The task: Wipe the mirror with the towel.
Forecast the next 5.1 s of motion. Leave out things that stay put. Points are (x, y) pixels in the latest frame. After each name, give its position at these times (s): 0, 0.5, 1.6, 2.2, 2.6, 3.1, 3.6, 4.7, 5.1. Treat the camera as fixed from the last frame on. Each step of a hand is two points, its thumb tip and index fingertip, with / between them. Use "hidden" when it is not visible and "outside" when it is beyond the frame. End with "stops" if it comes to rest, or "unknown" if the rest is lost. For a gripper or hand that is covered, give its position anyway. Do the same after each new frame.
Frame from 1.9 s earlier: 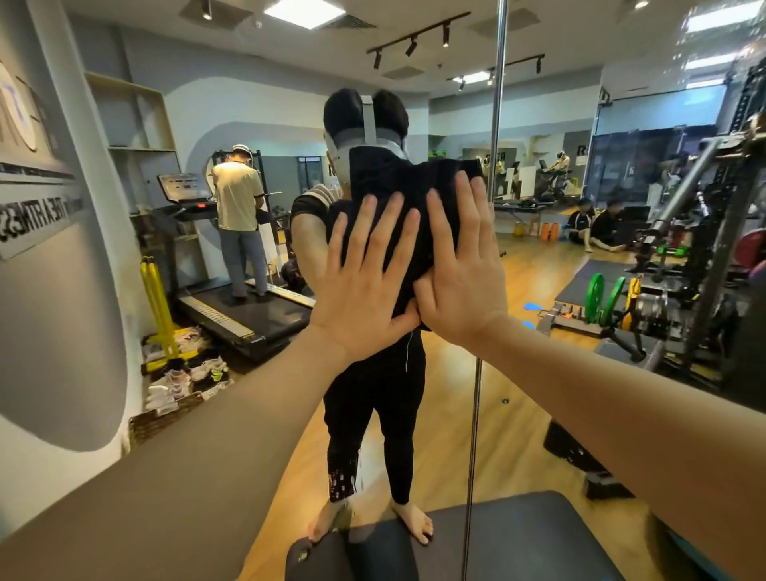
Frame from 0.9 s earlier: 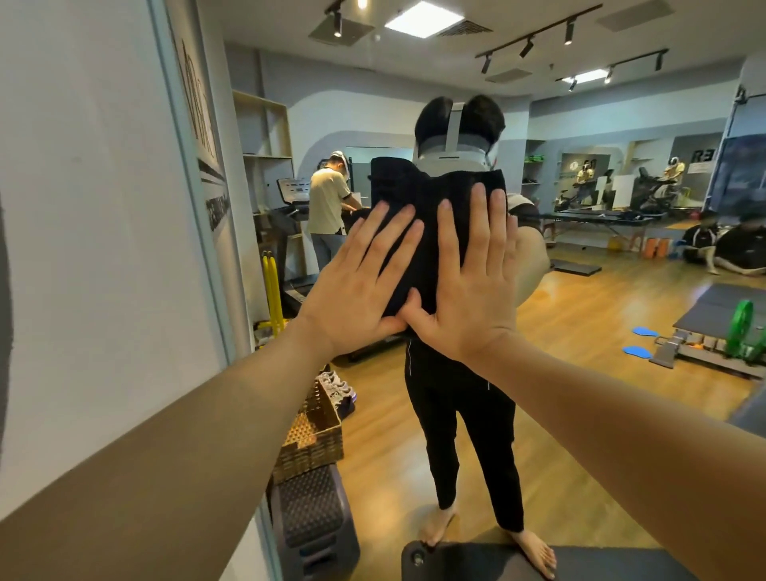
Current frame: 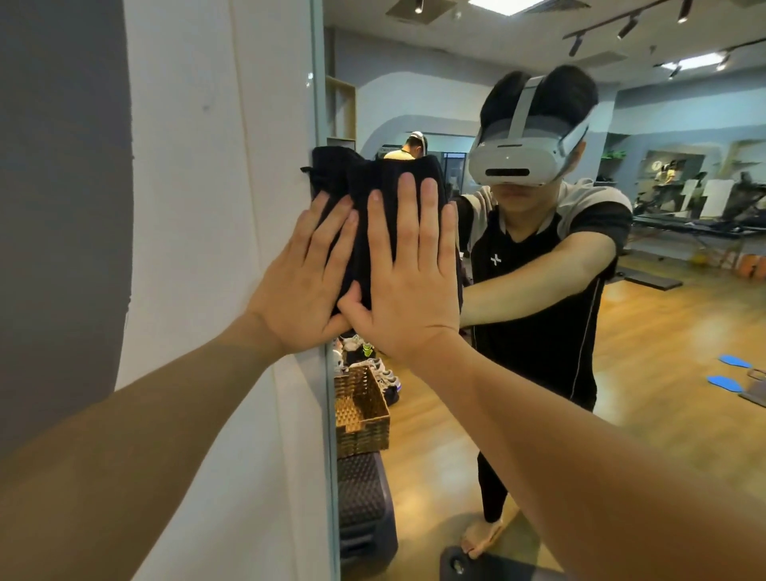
dark folded towel: (373, 228) (380, 280) (394, 310) (562, 300) outside outside outside outside outside
left hand: (364, 280)/(345, 216) (367, 326)/(348, 261) (392, 342)/(370, 268) (554, 334)/(559, 248) (752, 356)/outside outside outside outside outside
right hand: (360, 274)/(387, 193) (366, 324)/(383, 249) (396, 327)/(411, 268) (578, 318)/(621, 245) outside outside outside outside outside

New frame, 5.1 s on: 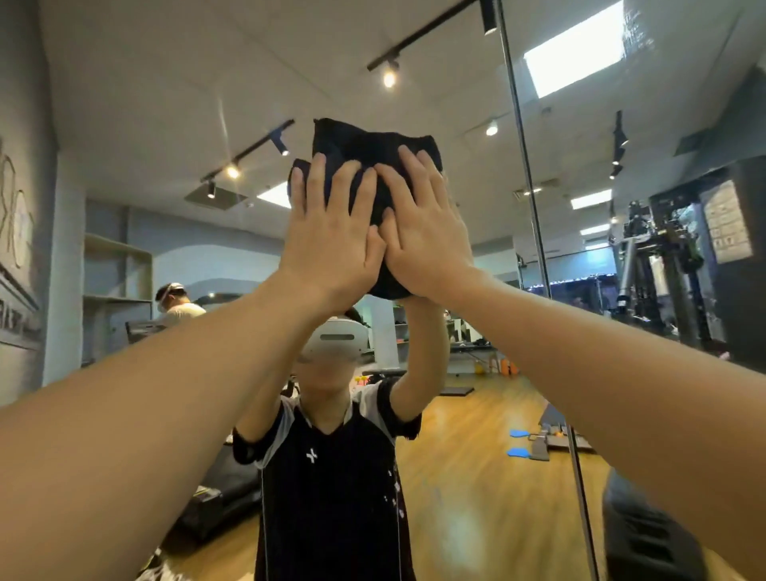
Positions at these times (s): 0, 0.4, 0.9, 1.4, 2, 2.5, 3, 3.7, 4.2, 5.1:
dark folded towel: (369, 201) (431, 227) (507, 259) (512, 309) (404, 314) (246, 316) (69, 326) outside outside (120, 433)
left hand: (372, 223)/(361, 174) (444, 257)/(427, 200) (522, 297)/(506, 241) (520, 347)/(505, 290) (398, 355)/(392, 294) (226, 360)/(224, 292) (42, 364)/(43, 295) outside outside (133, 484)/(112, 402)
right hand: (385, 211)/(385, 168) (454, 241)/(451, 195) (531, 278)/(526, 234) (529, 328)/(526, 278) (411, 337)/(421, 281) (242, 339)/(255, 273) (49, 350)/(73, 275) outside outside (139, 469)/(138, 385)

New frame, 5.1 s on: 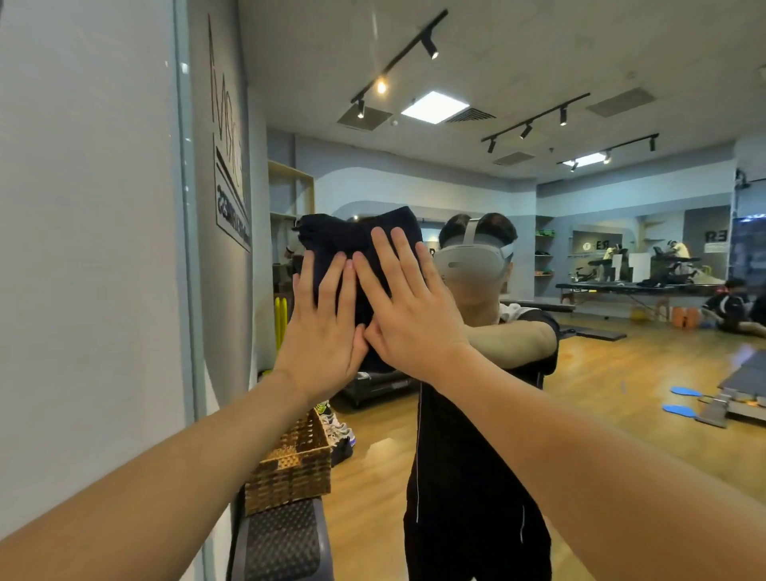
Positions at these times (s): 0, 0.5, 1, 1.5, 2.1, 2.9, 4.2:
dark folded towel: (361, 281) (531, 269) (703, 267) (733, 280) (734, 331) (493, 322) (240, 332)
left hand: (371, 318)/(352, 261) (543, 317)/(528, 250) (726, 318)/(712, 244) (750, 334)/(743, 262) (733, 395)/(732, 315) (472, 388)/(473, 319) (225, 370)/(217, 320)
right hand: (376, 308)/(372, 249) (560, 296)/(554, 233) (748, 292)/(751, 223) outside (749, 369)/outside (487, 364)/(500, 298) (214, 363)/(219, 303)

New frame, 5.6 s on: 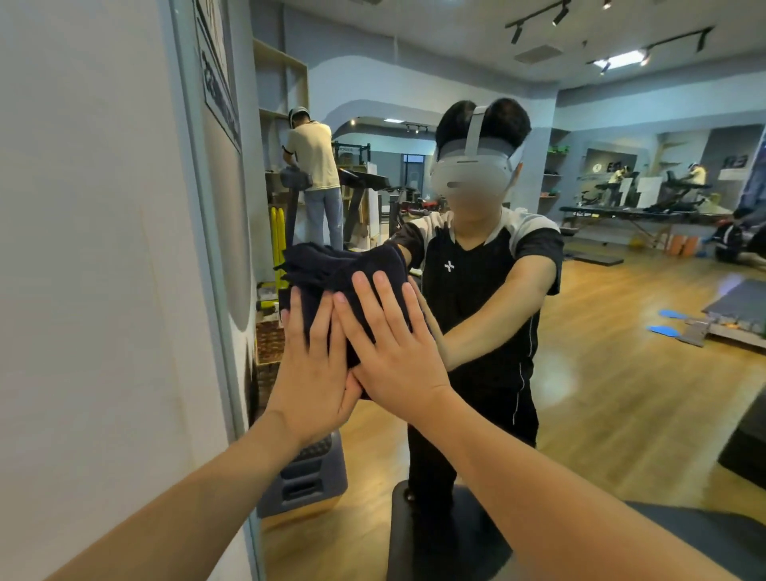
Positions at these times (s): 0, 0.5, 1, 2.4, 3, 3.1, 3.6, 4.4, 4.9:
dark folded towel: (347, 305) (518, 307) (720, 328) (758, 481) (665, 461) (648, 439) outside (502, 419) (315, 398)
left hand: (364, 359)/(341, 300) (526, 381)/(516, 306) (747, 406)/(751, 326) (731, 550)/(764, 490) (623, 517)/(648, 464) (606, 495)/(629, 435) (737, 417)/(763, 334) (454, 471)/(478, 422) (280, 444)/(289, 396)
right hand: (355, 339)/(355, 288) (537, 349)/(539, 297) (744, 375)/outside (750, 535)/outside (632, 507)/(662, 445) (618, 475)/(644, 415) outside (471, 465)/(493, 403) (290, 444)/(298, 383)

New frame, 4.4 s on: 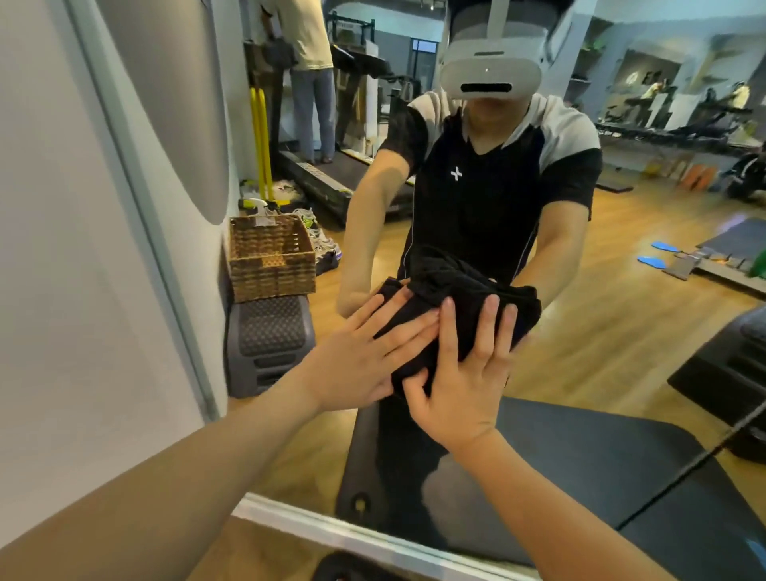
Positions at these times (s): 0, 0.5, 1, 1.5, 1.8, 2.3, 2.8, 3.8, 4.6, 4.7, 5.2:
dark folded towel: (452, 314) (254, 281) (218, 290) (235, 359) (240, 362) (332, 387) (477, 422) (598, 492) (548, 510) (519, 503) (410, 477)
left hand: (397, 363)/(426, 314) (219, 327)/(223, 277) (202, 338)/(194, 293) (232, 399)/(220, 361) (245, 403)/(231, 362) (320, 424)/(323, 385) (453, 448)/(469, 429) (573, 530)/(604, 499) (511, 529)/(542, 516) (484, 520)/(516, 510) (370, 493)/(392, 480)
right hand: (414, 357)/(444, 295) (225, 326)/(230, 262) (192, 335)/(192, 281) (236, 389)/(219, 358) (249, 389)/(231, 361) (351, 415)/(337, 383) (498, 462)/(499, 423) (627, 533)/(625, 497) (542, 546)/(561, 508) (515, 540)/(533, 502) (406, 511)/(411, 472)

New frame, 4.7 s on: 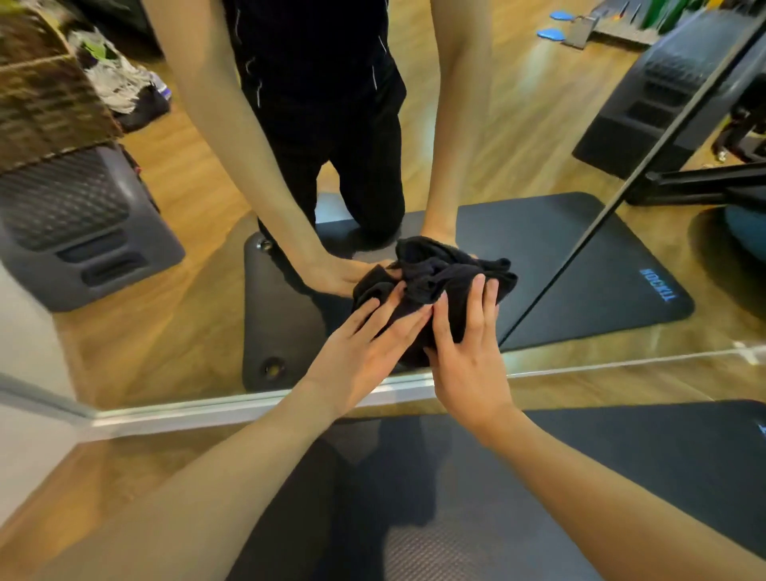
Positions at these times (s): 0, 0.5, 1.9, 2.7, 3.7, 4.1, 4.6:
dark folded towel: (433, 294) (276, 313) (83, 379) (334, 354) (459, 348) (445, 364) (355, 375)
left hand: (390, 329)/(428, 302) (225, 354)/(241, 324) (54, 465)/(54, 397) (330, 438)/(325, 377) (431, 420)/(446, 366) (411, 412)/(426, 374) (333, 422)/(335, 384)
right hand: (436, 339)/(449, 285) (290, 356)/(273, 306) (86, 407)/(41, 387) (360, 377)/(328, 360) (480, 376)/(462, 353) (458, 395)/(440, 364) (357, 409)/(348, 375)

